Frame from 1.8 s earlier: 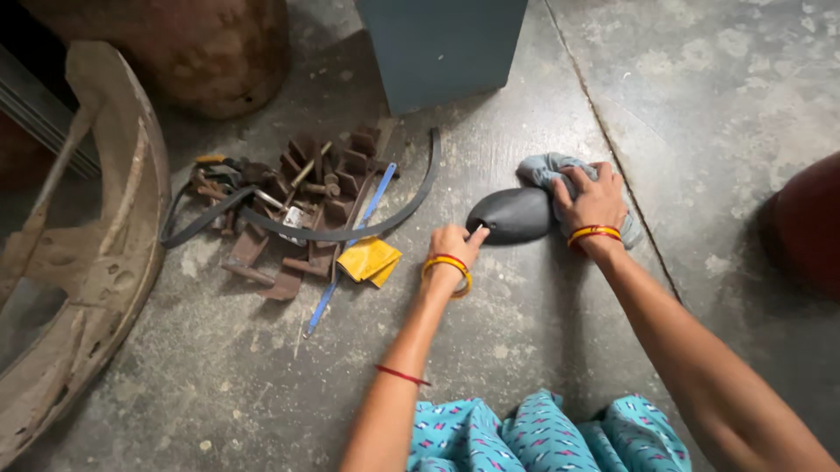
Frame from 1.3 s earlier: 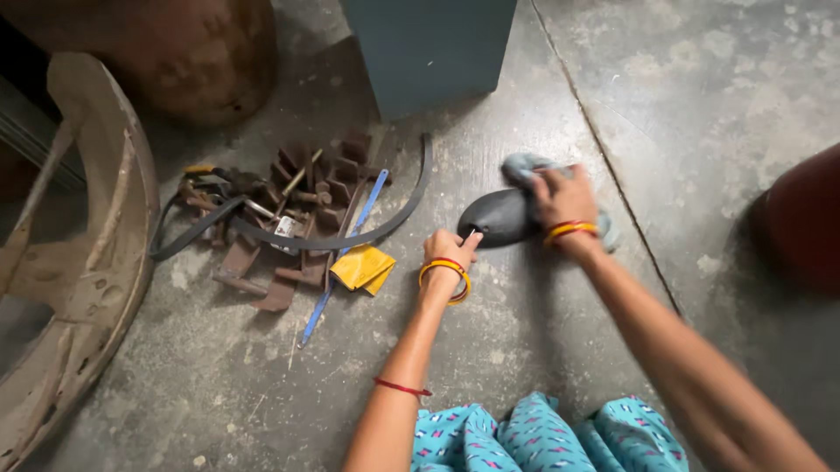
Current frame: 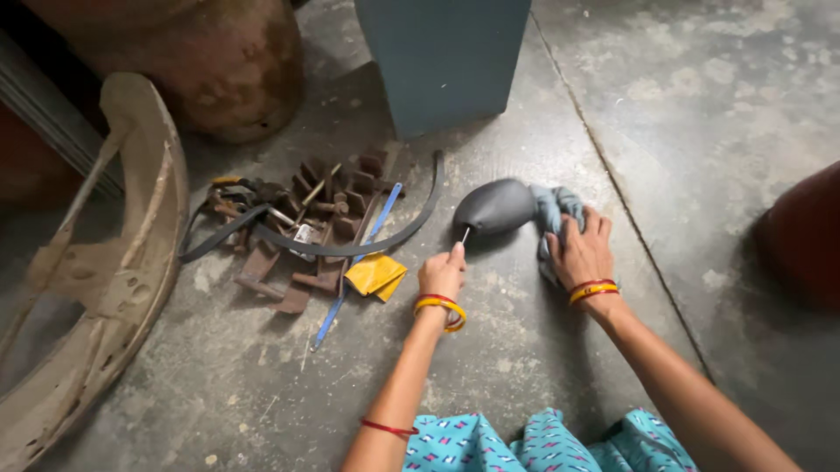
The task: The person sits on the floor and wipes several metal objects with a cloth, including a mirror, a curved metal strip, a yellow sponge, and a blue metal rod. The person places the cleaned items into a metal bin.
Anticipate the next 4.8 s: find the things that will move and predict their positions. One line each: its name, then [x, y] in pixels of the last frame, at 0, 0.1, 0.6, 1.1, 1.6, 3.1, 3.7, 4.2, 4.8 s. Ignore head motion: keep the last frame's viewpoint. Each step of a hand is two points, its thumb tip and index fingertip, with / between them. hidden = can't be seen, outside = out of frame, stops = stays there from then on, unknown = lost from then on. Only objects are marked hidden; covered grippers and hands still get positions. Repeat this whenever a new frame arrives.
black oval mirror with stem: [496, 210] [513, 205] [563, 218] [520, 221] [417, 75] hidden hidden hidden hidden
blue-grey cloth: [556, 220] [557, 242] [539, 282] [554, 214] [538, 255] [538, 255] [538, 255] [530, 273] [512, 244]
long curved black strip: [336, 250] [336, 250] [336, 250] [336, 250] [336, 250] [336, 250] [336, 250] [336, 250] [375, 169]
left hand: [460, 247]/[464, 272] [468, 244]/[470, 271] [516, 242]/[504, 262] [495, 248]/[493, 274] [468, 126]/[480, 135] outside [435, 118]/[425, 108] [382, 247]/[382, 230] [344, 187]/[352, 158]
right hand: [552, 232]/[567, 215] [566, 217]/[572, 208] [571, 230]/[550, 227] [568, 206]/[575, 187] [520, 200]/[510, 183] outside [436, 155]/[409, 100] [500, 268]/[496, 219] [512, 231]/[498, 185]

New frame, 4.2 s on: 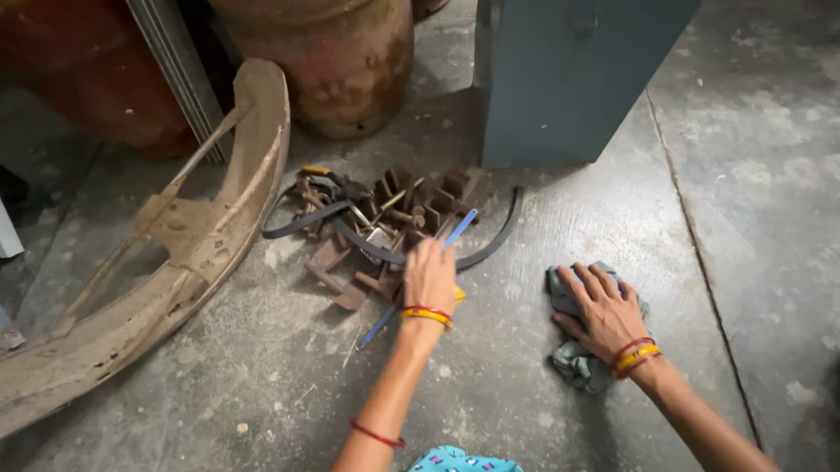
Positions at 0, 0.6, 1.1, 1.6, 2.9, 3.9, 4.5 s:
blue-grey cloth: [583, 328] [576, 296] [528, 279] [530, 293] [538, 322] [535, 284] [537, 282]
long curved black strip: [391, 257] [466, 195] [418, 233] [413, 253] [404, 267] [500, 230] [535, 209]
left hand: [448, 267]/[452, 251] [445, 209]/[459, 184] [488, 246]/[492, 240] [347, 236]/[345, 205] [327, 256]/[322, 256] [469, 239]/[460, 237] [338, 127]/[338, 101]
right hand: [558, 316]/[565, 267] [586, 286]/[585, 238] [528, 273]/[517, 210] [535, 273]/[514, 231] [542, 308]/[516, 267] [547, 249]/[553, 246] [532, 243]/[536, 237]

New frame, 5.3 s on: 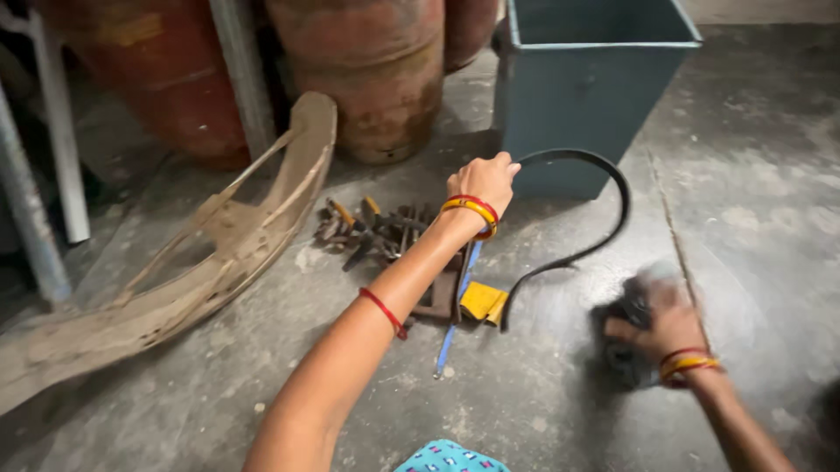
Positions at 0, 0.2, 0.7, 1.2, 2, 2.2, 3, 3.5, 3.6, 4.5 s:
blue-grey cloth: [633, 330] [634, 334] [561, 288] [617, 276] [638, 295] [597, 277] [584, 267] [606, 273] [587, 253] [576, 286]
long curved black strip: [577, 155] [554, 156] [601, 221] [549, 215] [504, 251] [507, 238] [546, 245] [555, 233] [468, 234] [465, 269]
left hand: [516, 165]/[504, 171] [525, 182]/[514, 188] [546, 270]/[543, 270] [508, 251]/[490, 231] [405, 249]/[403, 240] [471, 273]/[458, 232] [516, 245]/[521, 246] [520, 227]/[516, 233] [549, 240]/[543, 246] [559, 259]/[558, 257]
right hand: [623, 327]/[655, 278] [632, 325]/[648, 285] [558, 285]/[556, 247] [615, 264]/[626, 235] [634, 281]/[646, 255] [591, 274]/[606, 246] [597, 257]/[599, 231] [602, 278]/[616, 221] [574, 267]/[585, 199] [584, 267]/[581, 220]

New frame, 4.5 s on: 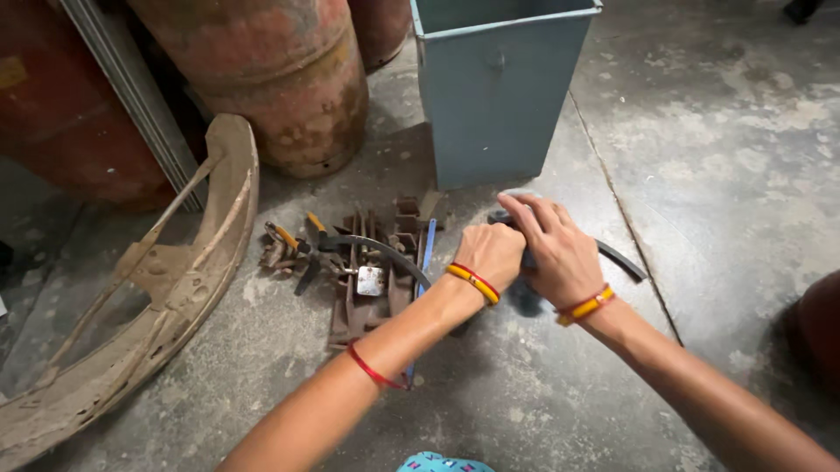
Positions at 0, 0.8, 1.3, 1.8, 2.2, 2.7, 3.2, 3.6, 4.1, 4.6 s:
blue-grey cloth: [522, 269] [532, 254] [567, 224] [557, 278] [611, 244] [522, 239] [610, 246] [509, 235] [627, 232] [528, 198]
long curved black strip: [415, 270] [501, 223] [496, 253] [511, 166] [530, 218] [573, 323] [509, 210] [638, 217] [565, 188] [625, 209]
left hand: [507, 243]/[506, 240] [485, 225]/[475, 226] [442, 294]/[441, 284] [448, 168]/[450, 149] [484, 167]/[460, 165] [506, 219]/[499, 214] [402, 198]/[398, 199] [490, 202]/[487, 201] [436, 206]/[423, 209] [502, 178]/[499, 171]
right hand: [528, 249]/[516, 203] [540, 246]/[524, 199] [590, 195]/[578, 172] [558, 246]/[554, 226] [609, 221]/[642, 178] [507, 237]/[517, 167] [611, 233]/[610, 199] [515, 223]/[511, 168] [641, 219]/[631, 179] [554, 203]/[538, 145]

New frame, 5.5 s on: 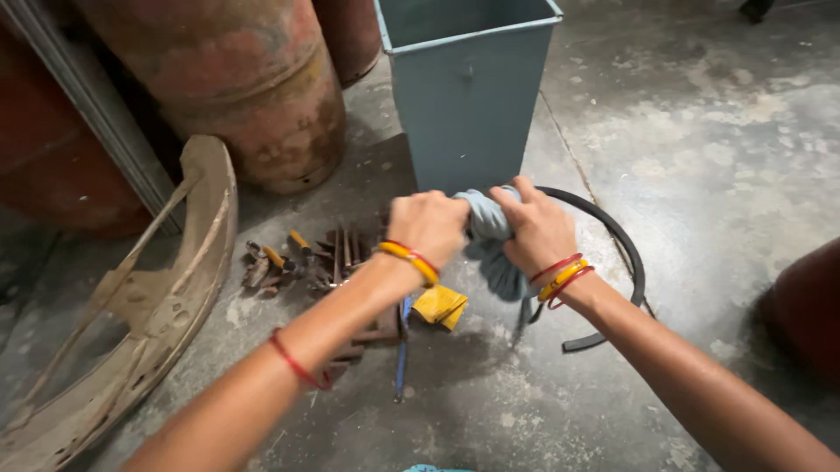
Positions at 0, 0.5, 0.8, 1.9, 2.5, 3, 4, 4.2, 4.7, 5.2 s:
blue-grey cloth: [493, 241] [554, 256] [540, 205] [552, 206] [621, 185] [502, 229] [487, 227] [486, 232] [512, 232] [472, 225]
long curved black strip: [584, 206] [516, 211] [434, 205] [626, 253] [559, 233] [448, 267] [579, 252] [571, 253] [464, 237] [568, 261]
left hand: [459, 214]/[453, 218] [389, 169]/[380, 174] [364, 149]/[364, 157] [532, 243]/[521, 250] [510, 269]/[508, 276] [441, 215]/[449, 205] [405, 219]/[434, 236] [431, 231]/[458, 244] [404, 195]/[425, 204] [394, 172]/[414, 170]
right hand: [520, 233]/[500, 193] [571, 263]/[562, 226] [578, 231]/[562, 169] [563, 171]/[568, 168] [608, 167]/[621, 176] [512, 222]/[492, 202] [489, 248]/[487, 214] [483, 251]/[481, 217] [516, 259]/[511, 217] [489, 267]/[483, 211]

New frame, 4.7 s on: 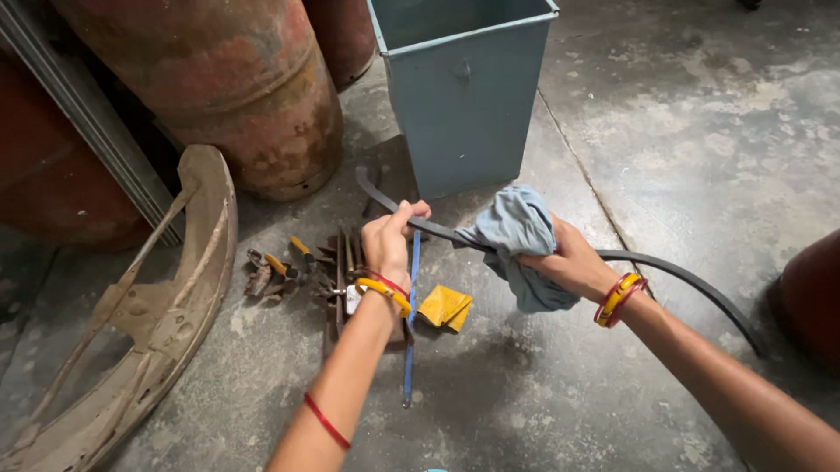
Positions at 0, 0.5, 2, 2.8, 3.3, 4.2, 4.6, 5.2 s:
blue-grey cloth: [522, 241] [482, 236] [594, 243] [668, 256] stops
long curved black strip: [466, 240] [573, 262] [456, 234] [438, 192] [504, 254] [577, 201] [555, 261] [678, 166]
left hand: [404, 200]/[425, 208] [394, 177]/[413, 174] [395, 241]/[403, 233] [378, 192]/[378, 198] [484, 277]/[487, 268] [440, 258]/[442, 254] [537, 242]/[515, 227] [554, 267]/[536, 228]
right hand: [520, 260]/[513, 218] [494, 270]/[485, 213] [619, 247]/[616, 218] [532, 252]/[526, 265] [601, 170]/[607, 152] [690, 166]/[662, 162] [576, 233]/[565, 271] [692, 149]/[679, 166]

